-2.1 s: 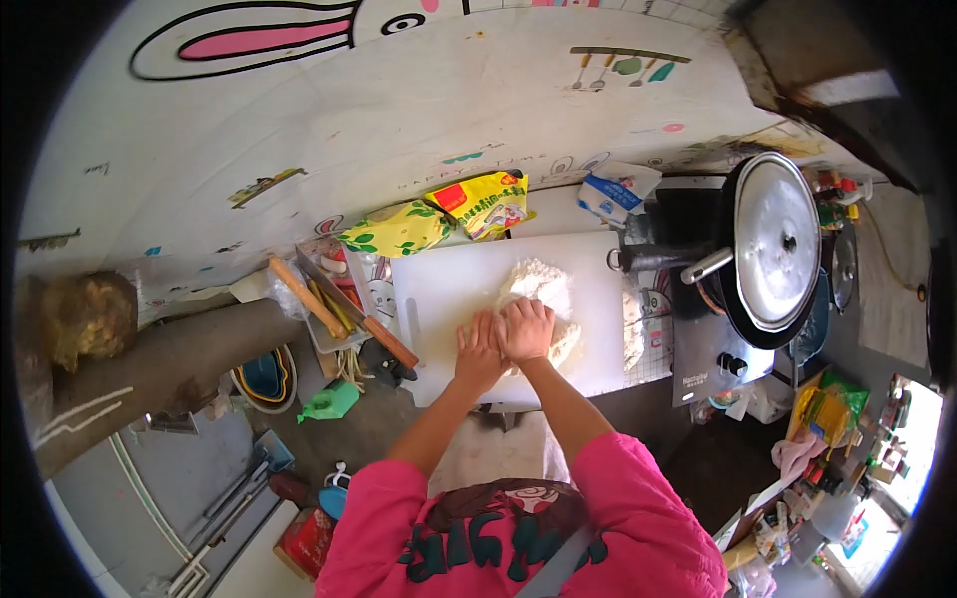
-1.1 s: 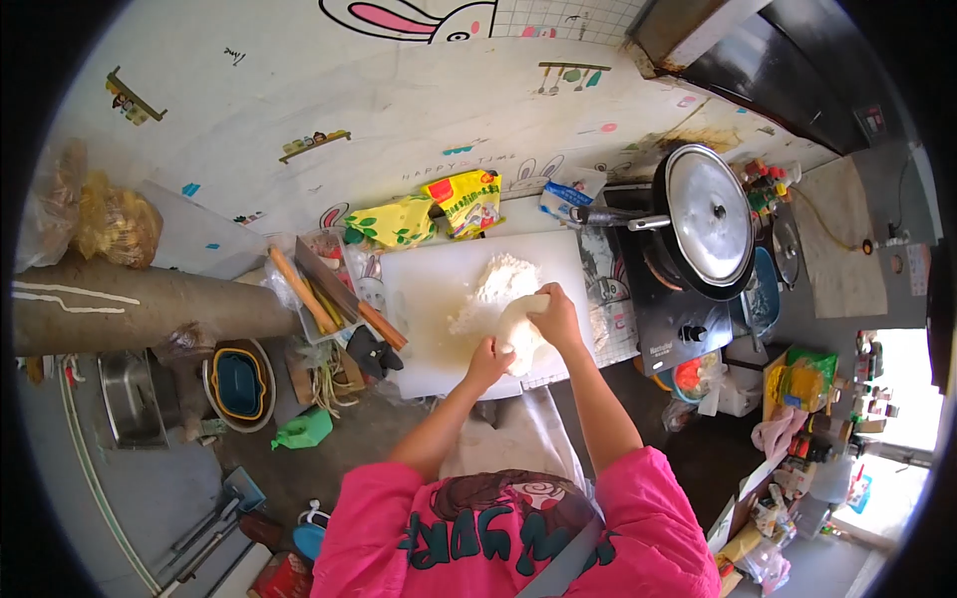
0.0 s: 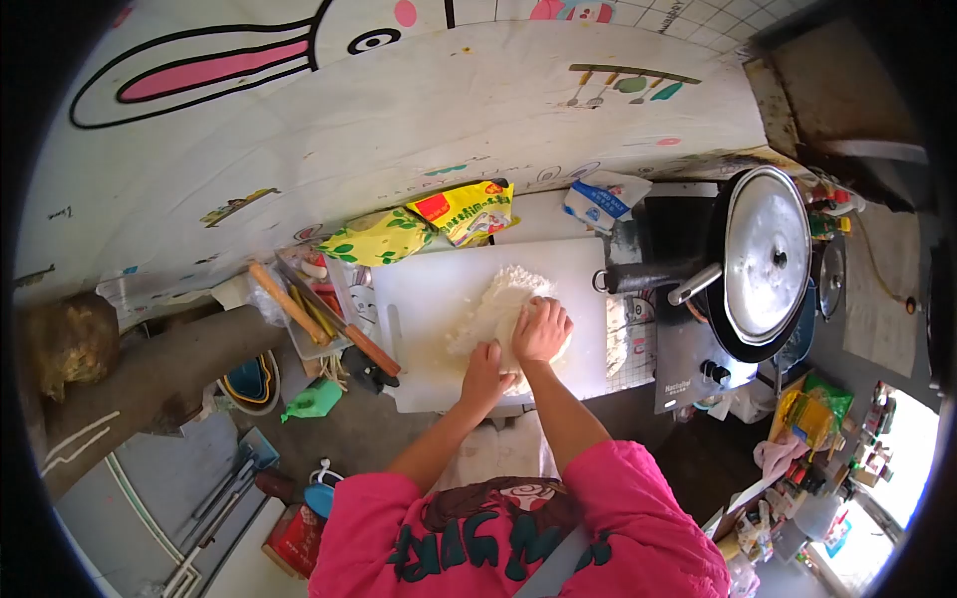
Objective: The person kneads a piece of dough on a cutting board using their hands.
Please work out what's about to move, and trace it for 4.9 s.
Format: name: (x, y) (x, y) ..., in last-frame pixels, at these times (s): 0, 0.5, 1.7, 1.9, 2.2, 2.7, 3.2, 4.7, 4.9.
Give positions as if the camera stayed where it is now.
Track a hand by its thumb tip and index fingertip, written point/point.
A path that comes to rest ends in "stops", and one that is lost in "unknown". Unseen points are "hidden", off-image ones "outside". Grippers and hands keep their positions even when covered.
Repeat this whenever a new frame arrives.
pale lump of dough: (522, 348) (521, 353) (511, 350) (515, 351) (514, 356) (519, 376) (517, 350) (517, 374) (520, 367)
left hand: (508, 375)/(501, 345) (512, 376)/(500, 343) (508, 381)/(492, 346) (508, 382)/(491, 345) (507, 373)/(491, 338) (501, 395)/(492, 358) (509, 378)/(491, 336) (501, 414)/(494, 375) (504, 403)/(496, 362)
right hand: (523, 309)/(535, 302) (531, 305)/(539, 296) (501, 320)/(508, 312) (508, 315)/(510, 309) (512, 324)/(515, 320) (491, 362)/(502, 352) (494, 337)/(501, 329) (497, 366)/(501, 358) (499, 353)/(503, 348)

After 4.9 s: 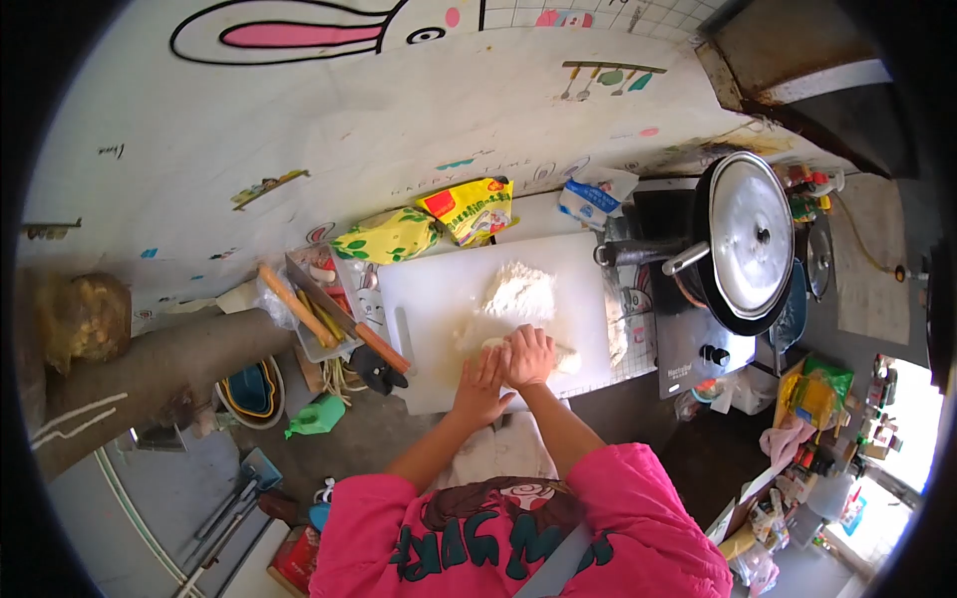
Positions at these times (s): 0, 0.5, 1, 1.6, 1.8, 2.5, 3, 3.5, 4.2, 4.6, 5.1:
pale lump of dough: (526, 357) (525, 341) (521, 358) (523, 383) (522, 373) (526, 357) (532, 359) (527, 371) (524, 354) (529, 339) (529, 348)
left hand: (513, 396)/(503, 355) (521, 377)/(503, 337) (510, 361)/(501, 327) (509, 415)/(504, 380) (514, 409)/(502, 369) (514, 391)/(501, 349) (510, 382)/(494, 344) (518, 383)/(507, 370) (522, 367)/(511, 346) (523, 368)/(511, 337) (517, 387)/(516, 351)
right hand: (506, 345)/(510, 339) (510, 319)/(514, 320) (513, 326)/(515, 328) (510, 375)/(515, 368) (508, 360)/(515, 356) (507, 333)/(513, 329) (554, 368)/(566, 342) (534, 364)/(555, 339) (528, 321)/(541, 313) (547, 288)/(557, 292) (539, 308)/(550, 297)

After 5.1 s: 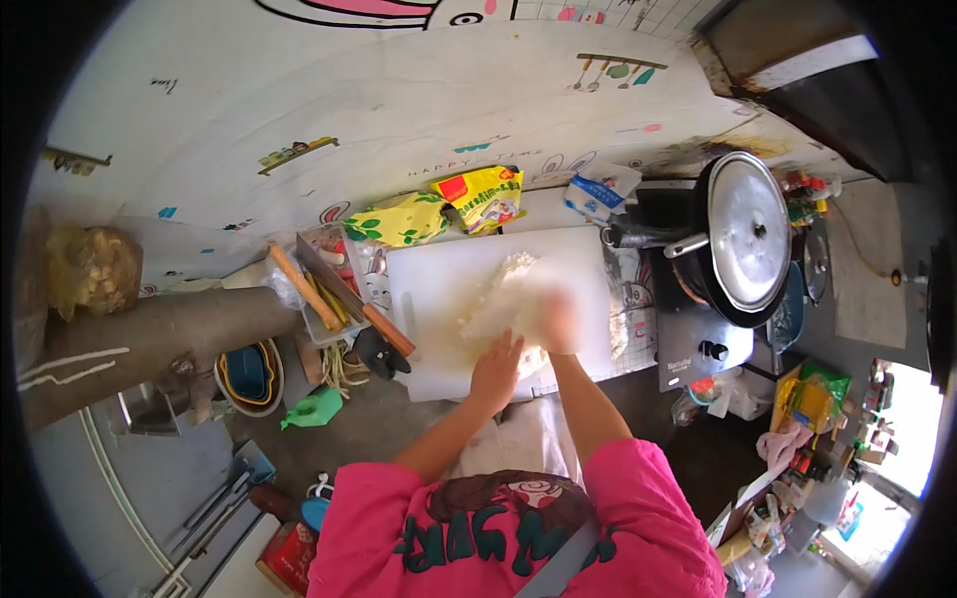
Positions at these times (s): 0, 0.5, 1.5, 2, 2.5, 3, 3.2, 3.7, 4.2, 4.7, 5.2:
pale lump of dough: (532, 338) (525, 354) (524, 327) (525, 352) (523, 352) (524, 330) (527, 329) (533, 337) (526, 362) (526, 338) (526, 324)
left hand: (521, 374)/(520, 338) (520, 369)/(518, 338) (516, 368)/(518, 334) (508, 380)/(515, 350) (511, 375)/(509, 343) (515, 366)/(513, 338) (513, 358)/(513, 332) (517, 375)/(516, 337) (509, 389)/(508, 350) (516, 375)/(509, 326) (520, 370)/(505, 314)
right hand: (543, 301)/(554, 290) (519, 328)/(531, 329) (532, 289)/(533, 291) (519, 318)/(532, 318) (514, 328)/(523, 326) (526, 287)/(534, 290) (528, 282)/(535, 286) (531, 292)/(534, 300) (516, 343)/(521, 341) (515, 315)/(522, 313) (518, 290)/(523, 298)

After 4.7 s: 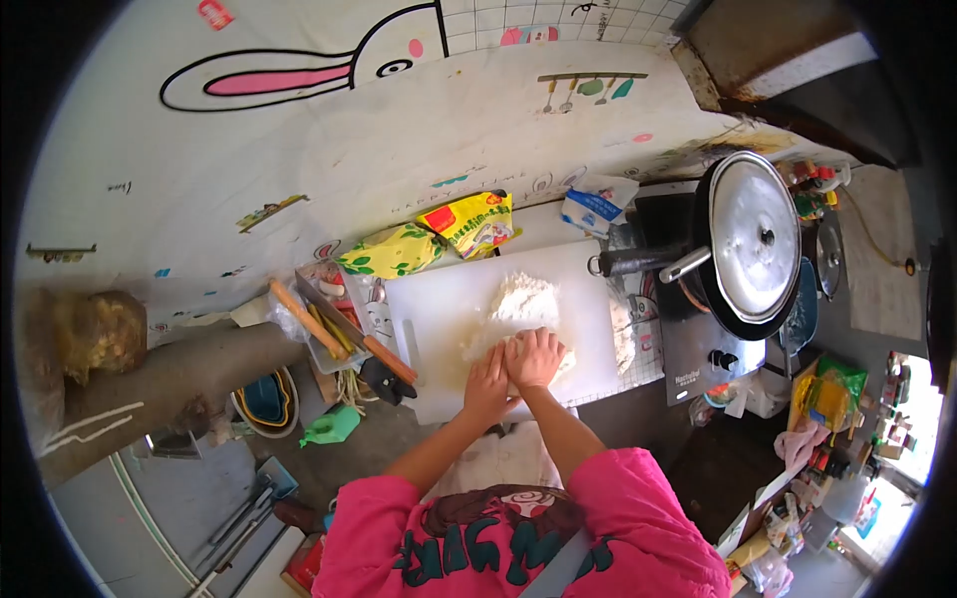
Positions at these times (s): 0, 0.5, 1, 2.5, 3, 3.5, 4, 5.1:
pale lump of dough: (526, 362) (526, 347) (519, 360) (531, 353) (527, 358) (531, 390) (528, 376) (537, 368)
left hand: (518, 398)/(508, 350) (523, 392)/(505, 338) (515, 381)/(501, 328) (536, 395)/(508, 344) (521, 379)/(507, 336) (519, 435)/(519, 394) (517, 426)/(515, 381) (514, 388)/(499, 342)
right hand: (514, 339)/(521, 336) (516, 314)/(522, 321) (519, 321)/(522, 323) (515, 333)/(522, 327) (520, 331)/(523, 323) (520, 377)/(526, 361) (515, 371)/(518, 351) (562, 349)/(578, 318)

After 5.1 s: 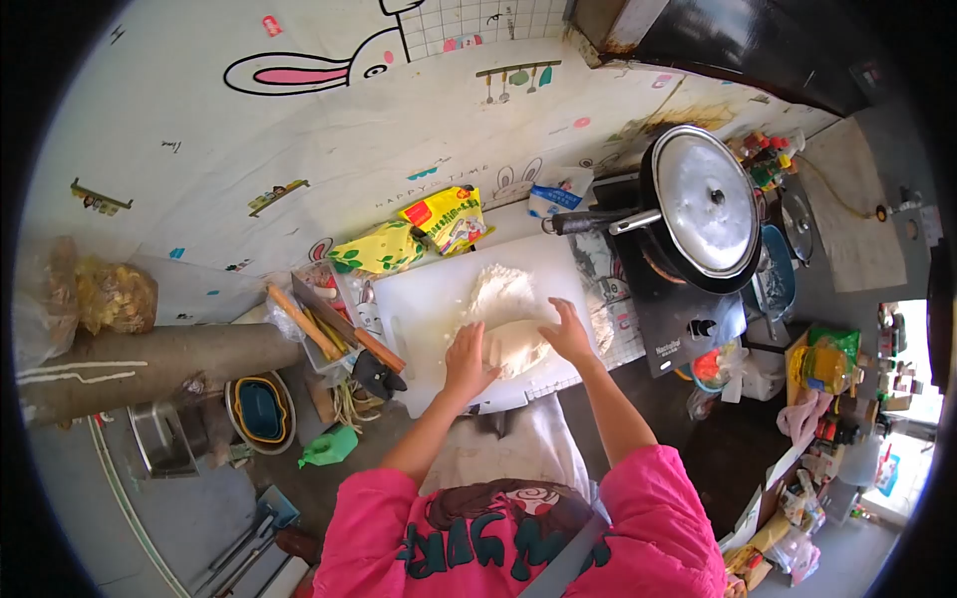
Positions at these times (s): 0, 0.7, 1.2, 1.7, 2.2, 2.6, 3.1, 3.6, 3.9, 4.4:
pale lump of dough: (517, 347) (509, 359) (484, 352) (473, 351) (464, 339) (469, 343) (487, 362) (473, 339) (471, 334) (474, 348)
left hand: (497, 369)/(479, 324) (500, 370)/(483, 352) (485, 377)/(467, 361) (482, 376)/(466, 362) (482, 368)/(454, 350) (474, 353)/(453, 354) (480, 370)/(469, 357) (465, 349)/(455, 339) (469, 355)/(450, 346) (466, 351)/(455, 333)
right hand: (540, 328)/(551, 297) (528, 356)/(538, 338) (477, 348)/(483, 319) (442, 356)/(448, 340) (440, 316)/(443, 315) (440, 316)/(446, 315) (479, 363)/(492, 364) (445, 327)/(451, 324) (444, 316)/(450, 315) (449, 328)/(455, 328)

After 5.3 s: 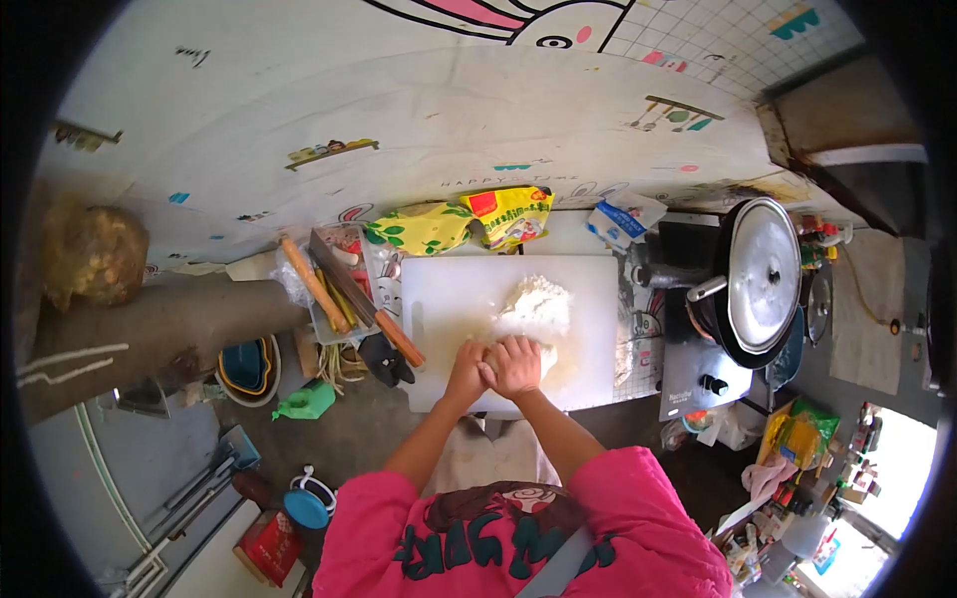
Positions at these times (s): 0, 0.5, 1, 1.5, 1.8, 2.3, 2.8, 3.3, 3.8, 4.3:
pale lump of dough: (517, 362) (513, 347) (511, 371) (512, 390) (517, 380) (519, 356) (512, 362) (516, 369) (536, 366) (539, 353)
left hand: (495, 364)/(486, 355) (499, 365)/(484, 335) (497, 374)/(486, 350) (481, 392)/(484, 371) (492, 406)/(487, 368) (498, 368)/(491, 328) (488, 360)/(476, 324) (503, 373)/(483, 349) (526, 379)/(517, 362) (532, 362)/(534, 337)
right hand: (481, 364)/(493, 349) (484, 325)/(493, 328) (489, 352)/(497, 343) (483, 381)/(496, 375) (487, 368)/(491, 360) (493, 334)/(495, 332) (527, 317)/(524, 308) (531, 375)/(549, 360) (541, 355)/(551, 344) (538, 328)/(557, 321)

